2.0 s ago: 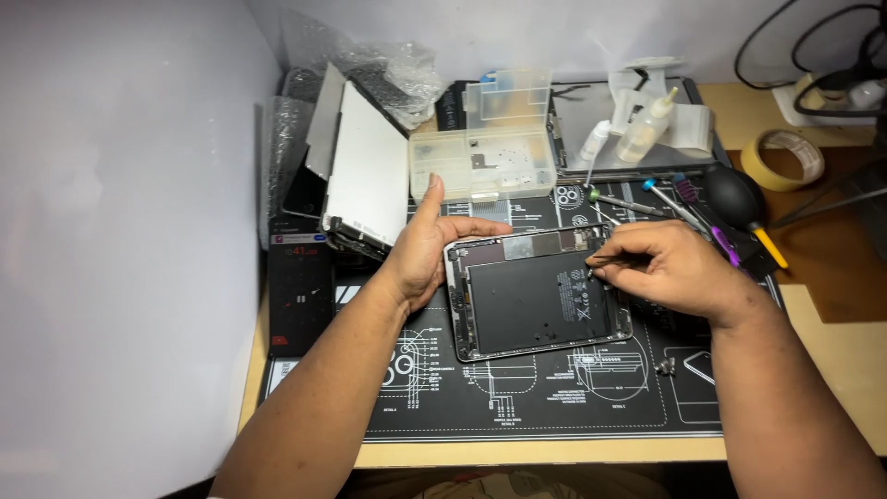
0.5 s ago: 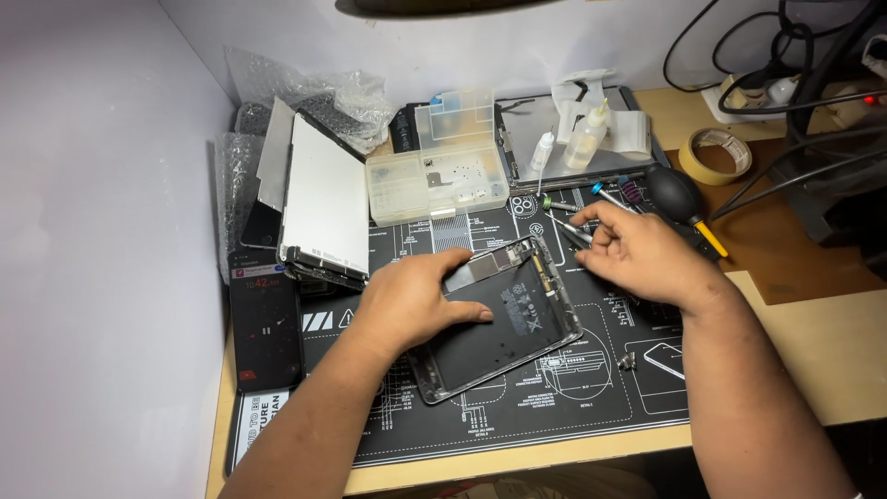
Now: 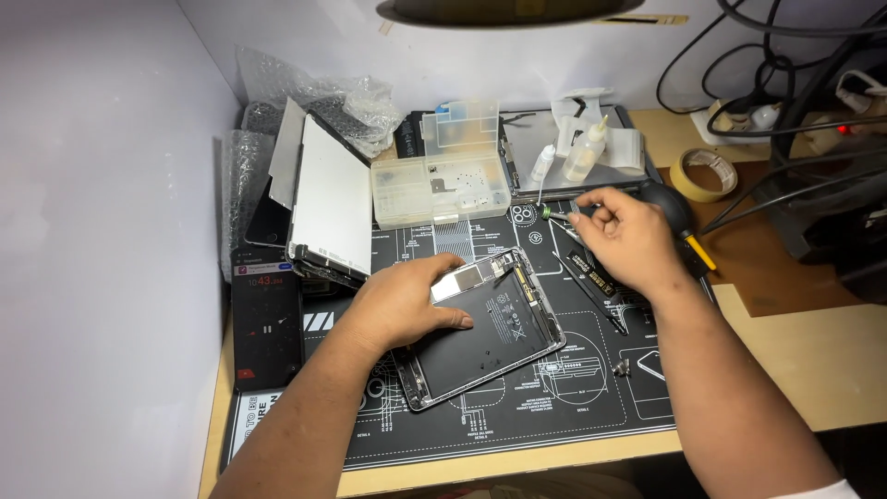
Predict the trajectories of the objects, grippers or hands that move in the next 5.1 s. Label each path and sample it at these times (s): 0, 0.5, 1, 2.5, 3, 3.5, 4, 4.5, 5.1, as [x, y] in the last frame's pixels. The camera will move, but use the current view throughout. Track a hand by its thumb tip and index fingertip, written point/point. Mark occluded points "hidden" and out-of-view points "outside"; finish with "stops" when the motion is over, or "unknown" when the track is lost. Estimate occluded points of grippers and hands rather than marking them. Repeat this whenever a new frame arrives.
opened tablet body with black battery: [478, 327] [473, 330] [469, 333] [462, 349] stops
small white needle-tip dropper bottle: [543, 164] [544, 162] [557, 219] [562, 320] [559, 306] [546, 299] [511, 297] [558, 291] [555, 289]
left hand: [469, 325]/[457, 262] [460, 324]/[458, 264] [456, 329]/[459, 268] [451, 333]/[463, 279] [450, 336]/[463, 282] [450, 337]/[463, 282] [452, 342]/[446, 295] stops
right hand: [580, 220]/[579, 204] [546, 177]/[573, 145] [549, 232]/[564, 219] [558, 329]/[559, 316] [554, 314]/[554, 303] [540, 306]/[543, 294] [508, 307]/[509, 293] [554, 299]/[555, 286] [550, 297]/[551, 287]

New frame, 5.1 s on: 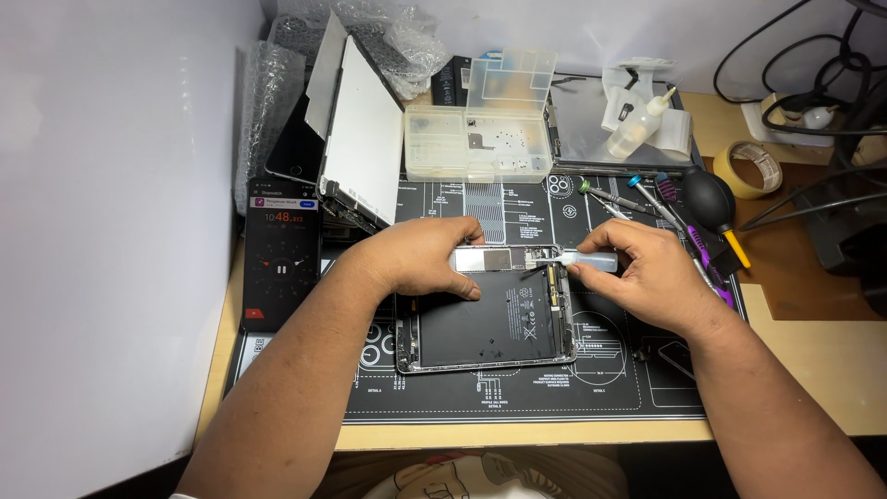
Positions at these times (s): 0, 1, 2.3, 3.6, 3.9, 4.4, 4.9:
small white needle-tip dropper bottle: [590, 261] [592, 258] [598, 294] [629, 187] [589, 140] stops
right hand: [579, 270]/[582, 259] [582, 267]/[583, 256] [586, 302]/[592, 294] [628, 191]/[623, 154] [581, 145]/[599, 125] [580, 147]/[620, 94] [628, 172]/[691, 122]

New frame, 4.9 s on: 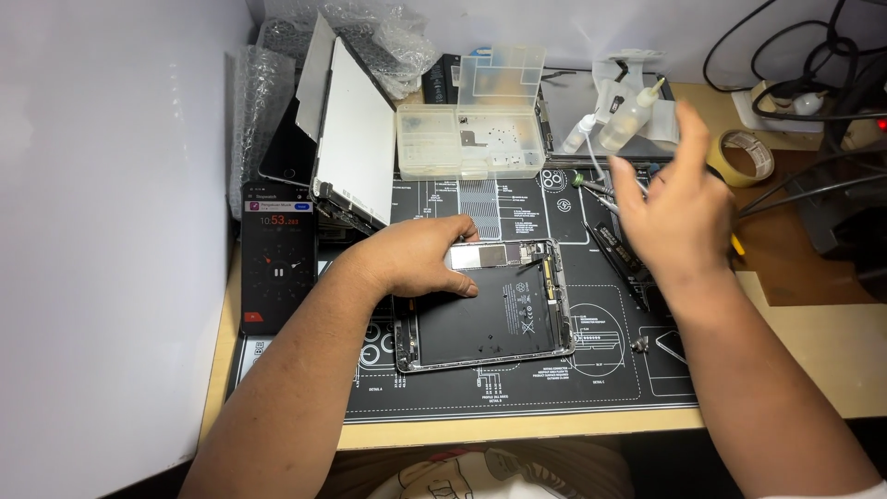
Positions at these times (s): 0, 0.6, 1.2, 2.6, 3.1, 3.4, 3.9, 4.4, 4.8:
opened tablet body with black battery: [482, 306] [486, 307] [505, 298] stops
black metal tweezers: [615, 268] [605, 245] [673, 241] [628, 252] [627, 243] [562, 257] [529, 266] [555, 234] [572, 255]
left hand: [473, 294]/[472, 245] [479, 281]/[487, 236] [486, 270]/[491, 223] [491, 275]/[474, 242] stops
right hand: [620, 162]/[682, 109] [609, 264]/[618, 257] [669, 257]/[659, 228] [608, 255]/[610, 246] [630, 228]/[608, 228] [573, 231]/[560, 223] [540, 229]/[549, 230] [568, 234]/[571, 213] [569, 241]/[565, 234]

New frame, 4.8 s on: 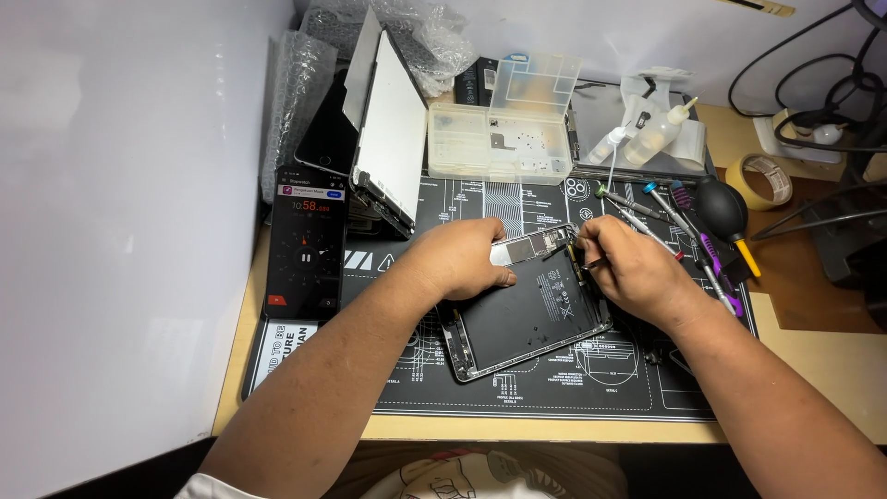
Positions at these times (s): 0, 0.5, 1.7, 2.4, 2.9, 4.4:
opened tablet body with black battery: [521, 302] [522, 305] [514, 305] [516, 306] [517, 306] [504, 297]
black metal tweezers: [590, 263] [593, 250] [627, 289] [677, 326] [680, 351] [586, 305]
right hand: [585, 250]/[582, 243] [593, 236]/[586, 233] [615, 280]/[606, 281] [653, 314]/[645, 306] [689, 353]/[674, 348] [591, 341]/[588, 321]

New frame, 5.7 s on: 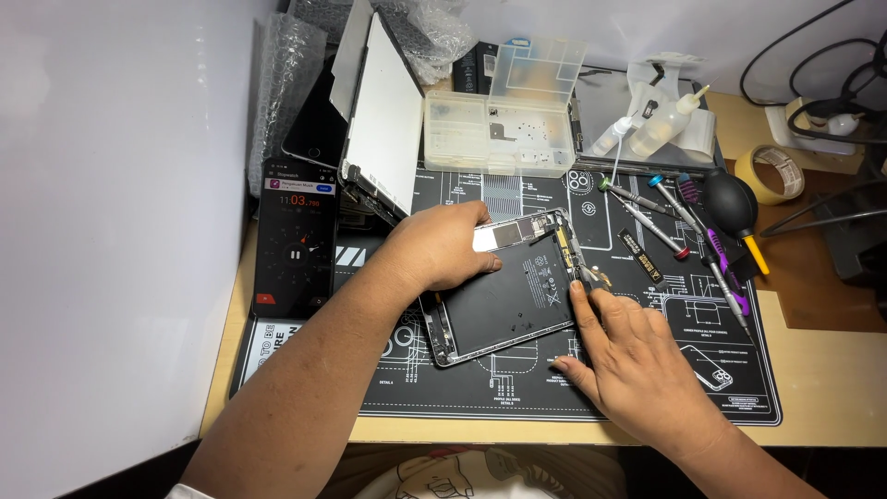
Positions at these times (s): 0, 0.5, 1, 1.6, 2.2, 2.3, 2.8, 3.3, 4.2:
opened tablet body with black battery: [504, 288] [504, 289] [503, 290] [519, 301] [513, 319] [513, 320] [510, 321] stops
black metal tweezers: [583, 288] [585, 300] [585, 312] [657, 315] [619, 312] [614, 311] [587, 308] [597, 321] [583, 310]
left hand: [499, 264]/[482, 223] [499, 264]/[483, 224] [500, 267]/[483, 225] [507, 273]/[492, 231] [499, 288]/[483, 246] [505, 266]/[495, 238] [538, 314]/[541, 255] [524, 348]/[542, 309] [521, 356]/[536, 309]
right hand: [556, 364]/[577, 287] [592, 347]/[579, 313] [589, 360]/[582, 333] [647, 329]/[650, 321] [651, 423]/[657, 406] [711, 443]/[727, 438] [605, 354]/[603, 338] [613, 359]/[613, 333] [596, 348]/[599, 345]

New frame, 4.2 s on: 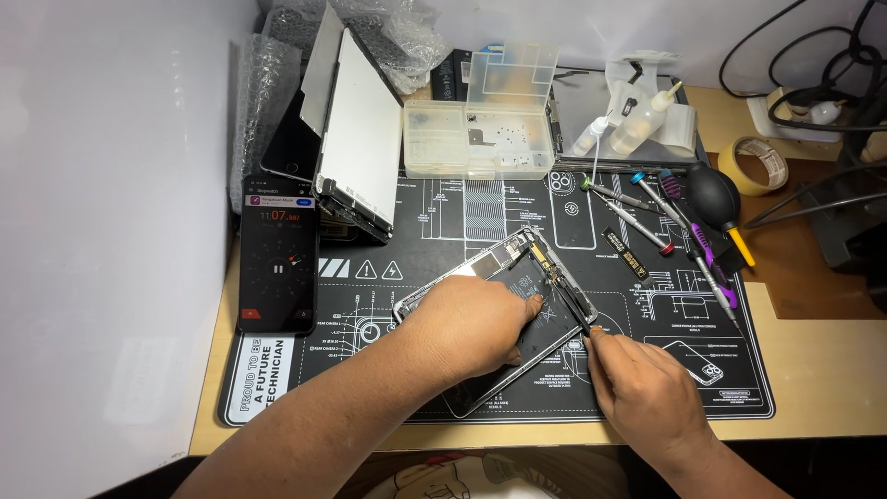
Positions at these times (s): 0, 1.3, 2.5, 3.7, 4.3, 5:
right hand: [589, 346]/[593, 343] [593, 345]/[594, 346] [590, 343]/[590, 333] [583, 340]/[581, 321] stops

